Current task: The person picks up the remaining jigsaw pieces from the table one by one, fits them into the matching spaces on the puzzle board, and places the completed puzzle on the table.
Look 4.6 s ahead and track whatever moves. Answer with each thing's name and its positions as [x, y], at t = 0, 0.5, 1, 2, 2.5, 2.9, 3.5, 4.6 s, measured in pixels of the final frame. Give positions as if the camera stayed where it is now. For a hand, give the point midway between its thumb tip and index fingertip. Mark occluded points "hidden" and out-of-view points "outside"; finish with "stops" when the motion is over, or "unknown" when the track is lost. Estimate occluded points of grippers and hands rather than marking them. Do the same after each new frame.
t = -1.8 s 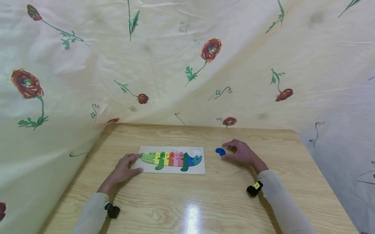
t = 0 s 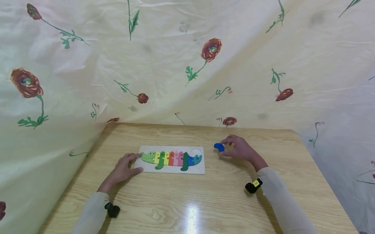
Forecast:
dark blue crocodile tail puzzle piece: [219, 147] [213, 145] [205, 146] [198, 148] [197, 150] stops
right hand: [226, 149] [219, 148] [212, 149] [205, 150] [203, 151] stops

